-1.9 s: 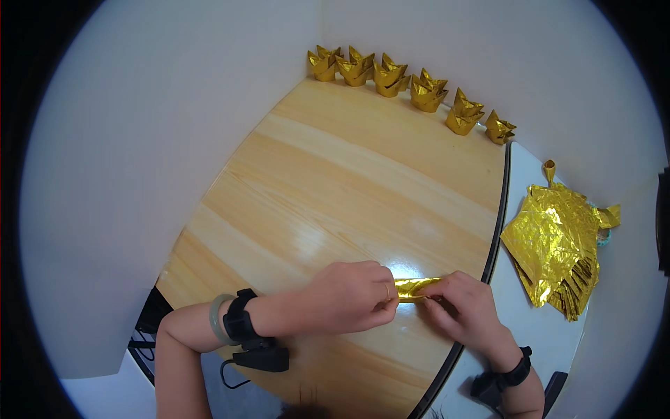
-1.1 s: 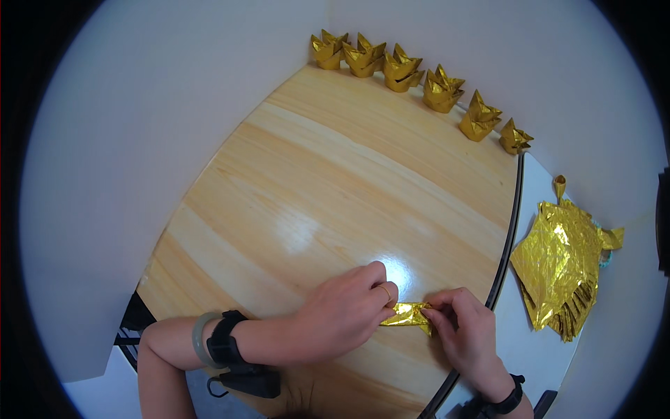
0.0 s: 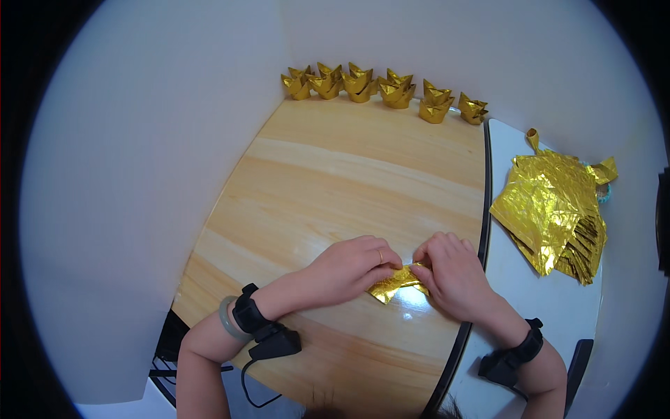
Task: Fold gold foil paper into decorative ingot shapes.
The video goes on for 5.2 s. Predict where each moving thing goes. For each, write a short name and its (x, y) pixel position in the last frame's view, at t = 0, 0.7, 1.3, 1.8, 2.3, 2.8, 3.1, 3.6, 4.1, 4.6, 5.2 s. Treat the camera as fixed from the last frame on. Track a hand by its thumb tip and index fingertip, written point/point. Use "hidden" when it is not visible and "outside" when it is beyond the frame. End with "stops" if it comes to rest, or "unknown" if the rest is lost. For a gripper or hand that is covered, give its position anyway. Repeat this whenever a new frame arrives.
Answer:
gold foil paper ingot: (401, 282) (411, 281) (426, 290) (423, 298) (414, 293) (413, 286) (412, 280) (411, 275) (403, 272) stops
left hand: (393, 283)/(396, 270) (394, 289)/(403, 269) (397, 282)/(420, 282) (410, 300)/(414, 285) (406, 311)/(413, 282) (415, 293)/(413, 270) (405, 269)/(399, 265) (398, 261)/(390, 259) (389, 260)/(385, 259) (392, 259)/(382, 257) (393, 257)/(387, 253)
right hand: (413, 272)/(423, 259) (430, 265)/(441, 249) (441, 309)/(446, 271) (444, 316)/(431, 299) (438, 302)/(431, 293) (426, 289)/(433, 266) (424, 280)/(431, 263) (418, 292)/(426, 270) (422, 295)/(417, 267) (426, 339)/(417, 272) (420, 284)/(414, 258)

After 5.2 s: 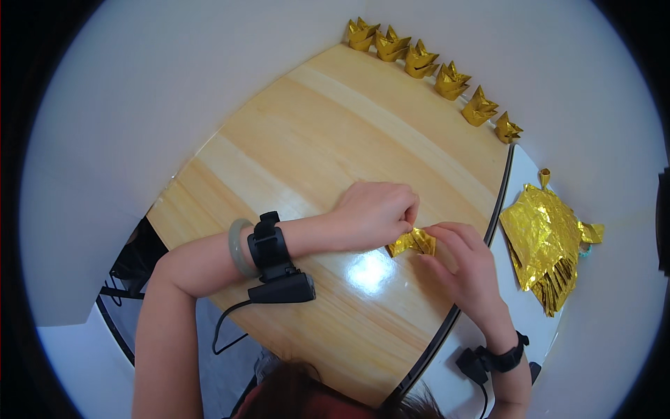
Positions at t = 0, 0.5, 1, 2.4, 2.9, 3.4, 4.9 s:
left hand: (403, 227)/(399, 221) (401, 264)/(411, 227) (404, 242)/(409, 225) (399, 227)/(409, 235) (390, 244)/(403, 242) (397, 251)/(404, 250) (398, 245)/(405, 229)
right hand: (426, 260)/(430, 233) (431, 250)/(431, 228) (425, 256)/(425, 245) (432, 256)/(432, 246) (443, 256)/(434, 247) (429, 255)/(447, 226) (417, 261)/(424, 240)

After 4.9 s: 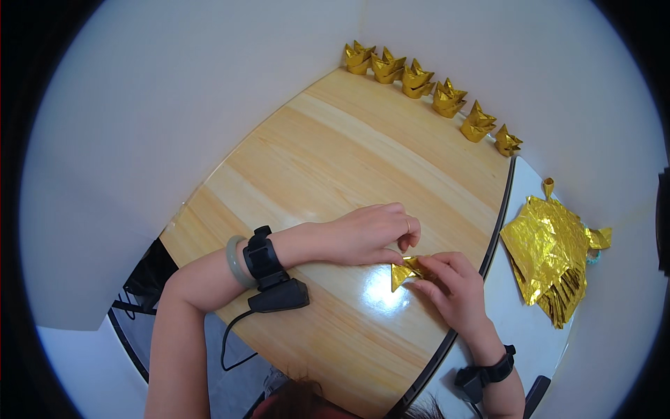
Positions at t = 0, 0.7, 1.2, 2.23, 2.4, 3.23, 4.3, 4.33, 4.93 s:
gold foil paper ingot: (407, 271) (406, 270) (410, 270) (409, 267) (410, 268) (407, 268) (417, 272) (419, 271) (431, 244)
left hand: (399, 265)/(405, 249) (393, 265)/(399, 263) (388, 262)/(400, 261) (392, 269)/(392, 260) (393, 268)/(393, 257) (394, 269)/(405, 254) (416, 269)/(416, 266) (417, 270)/(416, 267) (420, 241)/(424, 227)
right hand: (418, 280)/(424, 260) (422, 279)/(420, 260) (428, 286)/(420, 258) (421, 277)/(424, 253) (426, 273)/(432, 257) (422, 274)/(435, 252) (435, 261)/(432, 268) (434, 263)/(433, 270) (439, 256)/(437, 271)

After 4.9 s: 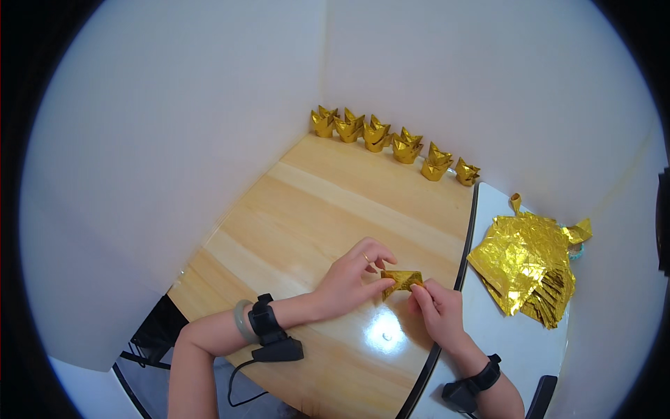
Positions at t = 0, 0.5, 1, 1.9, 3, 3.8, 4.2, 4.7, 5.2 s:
gold foil paper ingot: (401, 281) (405, 283) (412, 291) (402, 293) (398, 308) (404, 290) (405, 297) (402, 296) (402, 288)
left hand: (390, 280)/(392, 267) (390, 284)/(391, 275) (391, 296)/(397, 286) (389, 283)/(389, 275) (390, 284)/(400, 293) (390, 280)/(399, 286) (390, 286)/(401, 292) (385, 279)/(397, 291) (379, 289)/(394, 267)
right hand: (410, 290)/(413, 303) (409, 293)/(417, 293) (412, 295)/(424, 296) (418, 284)/(400, 279) (411, 285)/(399, 291) (421, 283)/(407, 286) (420, 290)/(406, 297) (420, 289)/(406, 273) (416, 300)/(407, 272)

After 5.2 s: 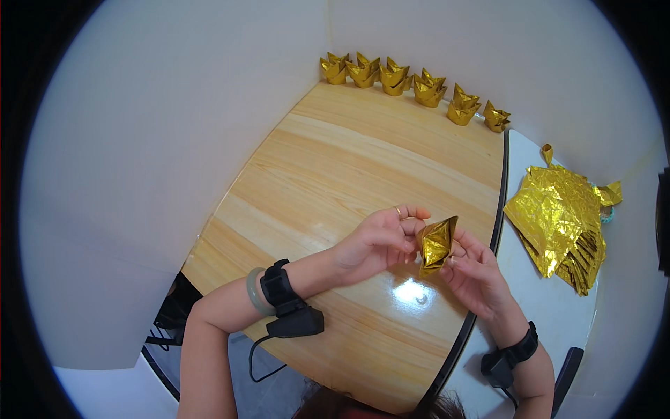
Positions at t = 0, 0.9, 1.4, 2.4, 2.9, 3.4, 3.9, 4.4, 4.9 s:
gold foil paper ingot: (437, 244) (412, 267) (405, 254) (397, 250) (486, 120) (458, 96) (457, 101) (456, 100) (461, 102)
left hand: (411, 246)/(426, 220) (408, 247)/(425, 236) (384, 241)/(403, 243) (381, 238)/(395, 237) (391, 230)/(403, 220) (400, 247)/(412, 230) (397, 243)/(411, 230) (394, 242)/(407, 230) (391, 242)/(406, 229)
right hand: (453, 258)/(440, 225) (435, 282)/(438, 242) (431, 275)/(426, 253) (430, 267)/(426, 253) (510, 149)/(511, 143) (479, 103)/(476, 100) (474, 108)/(471, 106) (478, 110)/(475, 104) (531, 173)/(535, 166)

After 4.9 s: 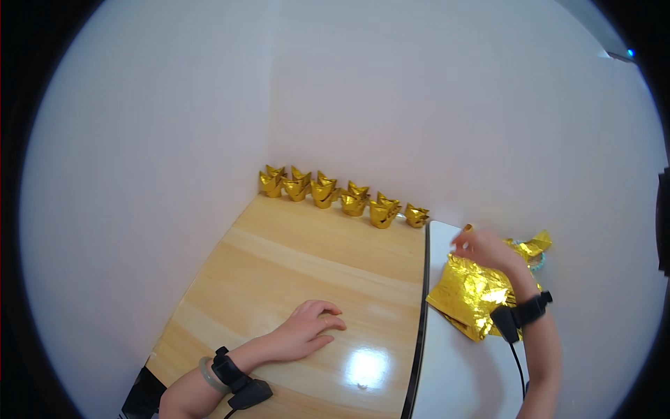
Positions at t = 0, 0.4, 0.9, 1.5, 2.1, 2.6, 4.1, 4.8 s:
gold foil sheet with pale backing: (466, 293) (465, 276) (471, 269) (366, 314) (354, 326) (356, 327) (354, 312) (348, 317)
left hand: (332, 340)/(343, 328) (328, 336)/(338, 325) (330, 335)/(339, 324) (319, 308)/(327, 297) (340, 341)/(347, 313) (340, 355)/(345, 325) (339, 335)/(341, 327) (338, 338)/(348, 329)
right hand: (455, 257)/(459, 249) (452, 311)/(463, 292) (467, 289)/(467, 287) (396, 304)/(391, 302) (368, 355)/(370, 300) (377, 345)/(375, 313) (385, 327)/(376, 317) (374, 344)/(368, 329)

